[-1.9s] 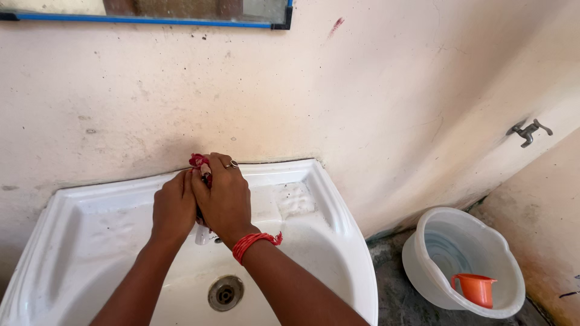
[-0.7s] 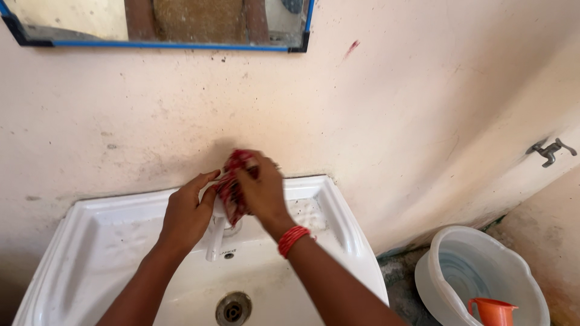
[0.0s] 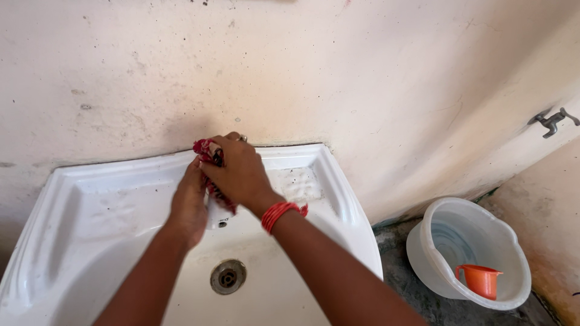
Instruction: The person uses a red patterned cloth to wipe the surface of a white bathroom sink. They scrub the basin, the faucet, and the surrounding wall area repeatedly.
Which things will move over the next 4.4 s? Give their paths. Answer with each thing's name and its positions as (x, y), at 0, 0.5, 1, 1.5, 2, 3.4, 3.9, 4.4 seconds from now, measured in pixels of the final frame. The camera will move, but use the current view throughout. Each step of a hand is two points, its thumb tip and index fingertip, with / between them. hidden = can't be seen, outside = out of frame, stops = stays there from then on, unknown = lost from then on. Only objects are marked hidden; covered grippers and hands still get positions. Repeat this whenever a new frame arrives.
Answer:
red patterned cloth: (212, 172) (205, 155) (208, 143) (233, 164) (232, 166) (133, 176) (208, 211) (169, 187)
left hand: (199, 159)/(216, 152) (194, 171)/(206, 154) (165, 162)/(203, 152) (216, 149)/(223, 150) (214, 152)/(222, 148) (109, 151)/(149, 144) (196, 185)/(185, 164) (163, 195)/(163, 163)
right hand: (202, 164)/(206, 145) (205, 146)/(209, 143) (208, 150)/(213, 145) (232, 155)/(228, 147) (232, 159)/(225, 152) (130, 174)/(135, 160) (190, 170)/(188, 172) (181, 171)/(185, 159)

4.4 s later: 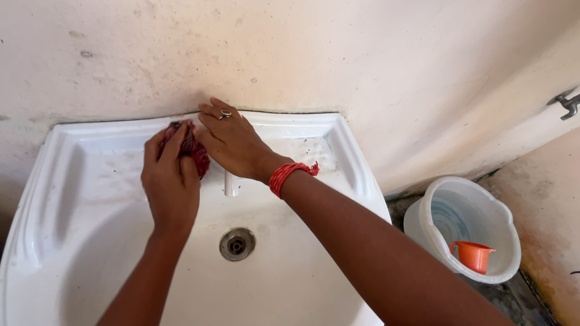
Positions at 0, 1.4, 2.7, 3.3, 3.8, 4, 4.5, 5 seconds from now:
red patterned cloth: (188, 148) (236, 180) (240, 187) (306, 135) (294, 126) (291, 135) (290, 138) (297, 136)
left hand: (181, 155)/(182, 121) (227, 148)/(218, 133) (226, 204)/(233, 161) (285, 137)/(292, 96) (250, 133)/(269, 98) (256, 136)/(273, 107) (265, 136)/(281, 105) (269, 137)/(287, 104)
right hand: (199, 132)/(201, 120) (195, 113)/(196, 122) (242, 105)/(229, 111) (314, 116)/(298, 113) (293, 136)/(280, 118) (266, 156)/(276, 114) (290, 151)/(291, 124) (286, 150)/(290, 109)

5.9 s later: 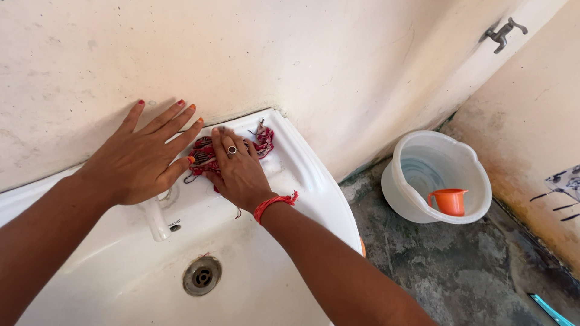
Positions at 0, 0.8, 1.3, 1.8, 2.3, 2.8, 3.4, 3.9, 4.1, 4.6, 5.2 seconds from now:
red patterned cloth: (227, 152) (214, 156) (228, 147) (219, 136) (212, 141) (213, 142) (199, 145) (197, 144) (226, 139) (239, 135) (242, 132)
left hand: (190, 161)/(201, 120) (188, 163)/(201, 122) (189, 162)/(196, 122) (188, 160)/(195, 119) (176, 167)/(184, 121) (177, 164)/(183, 124) stops
right hand: (195, 170)/(212, 122) (212, 167)/(213, 131) (233, 156)/(237, 126) (206, 151)/(216, 122) (203, 154)/(201, 122) (201, 155)/(199, 136) (187, 178)/(176, 161) (181, 180)/(174, 160) (223, 151)/(215, 137) (239, 151)/(228, 129) (252, 154)/(230, 129)

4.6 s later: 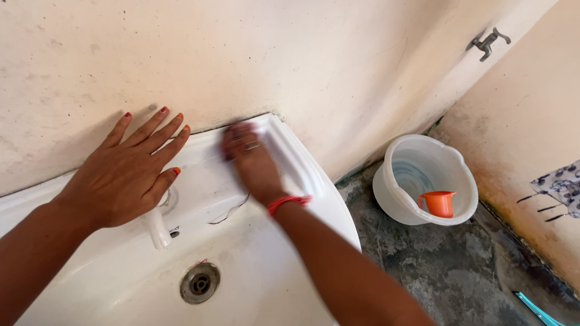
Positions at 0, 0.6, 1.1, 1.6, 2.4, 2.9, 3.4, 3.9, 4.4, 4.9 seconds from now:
red patterned cloth: (237, 140) (241, 137) (251, 144) (263, 143) (266, 135) (271, 132) (272, 135) (275, 132) (272, 129) (281, 112)
left hand: (176, 171)/(187, 127) (175, 170)/(182, 128) (167, 167)/(169, 128) (183, 165)/(184, 119) (266, 183)/(244, 134) (276, 196)/(245, 133) (273, 197)/(244, 134) (283, 187)/(244, 135) (281, 190)/(244, 135) (267, 103)/(266, 111)
right hand: (238, 157)/(226, 134) (251, 159)/(229, 135) (255, 167)/(243, 139) (266, 156)/(262, 142) (272, 146)/(260, 122) (277, 147)/(266, 120) (277, 147)/(270, 120) (281, 141)/(281, 114) (277, 142)/(282, 130) (296, 124)/(298, 102)

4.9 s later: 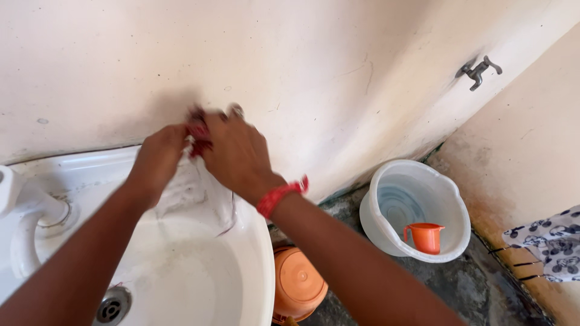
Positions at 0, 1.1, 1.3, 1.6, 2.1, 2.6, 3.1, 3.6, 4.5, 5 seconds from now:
red patterned cloth: (199, 133) (175, 128) (172, 122) (162, 133) (146, 127) (170, 137) (192, 165) (194, 159) (190, 189) (201, 182)
left hand: (182, 123)/(196, 129) (149, 93)/(161, 96) (159, 91)/(154, 98) (140, 110)/(143, 114) (122, 101)/(109, 101) (154, 114)/(158, 112) (177, 175)/(176, 144) (197, 203)/(161, 150) (188, 224)/(159, 153) (172, 222)/(161, 153)
right hand: (209, 149)/(213, 125) (190, 109)/(181, 110) (184, 109)/(179, 108) (153, 107)/(157, 117) (198, 124)/(189, 120) (172, 115)/(174, 111) (196, 165)/(181, 143) (191, 191)/(184, 162) (187, 187)/(191, 191) (167, 201)/(163, 179)

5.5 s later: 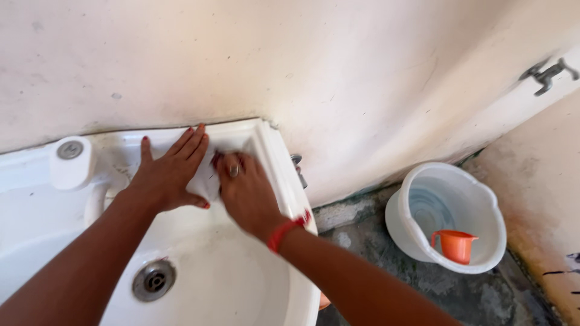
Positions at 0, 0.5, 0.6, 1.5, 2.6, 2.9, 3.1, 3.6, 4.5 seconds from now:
red patterned cloth: (225, 162) (226, 148) (226, 149) (234, 158) (262, 161) (246, 190) (231, 138) (225, 171) (209, 182)
left hand: (205, 211)/(204, 137) (208, 212)/(206, 136) (207, 211)/(206, 138) (201, 211)/(196, 140) (201, 212)/(193, 141) (202, 210)/(194, 140) (193, 212)/(195, 143) (189, 213)/(197, 139) (176, 209)/(193, 144)
right hand: (225, 180)/(220, 156) (226, 170)/(222, 149) (225, 172)/(222, 153) (228, 182)/(221, 160) (238, 188)/(241, 182) (231, 191)/(239, 194) (218, 164)/(228, 147) (211, 192)/(207, 168) (203, 190)/(195, 167)

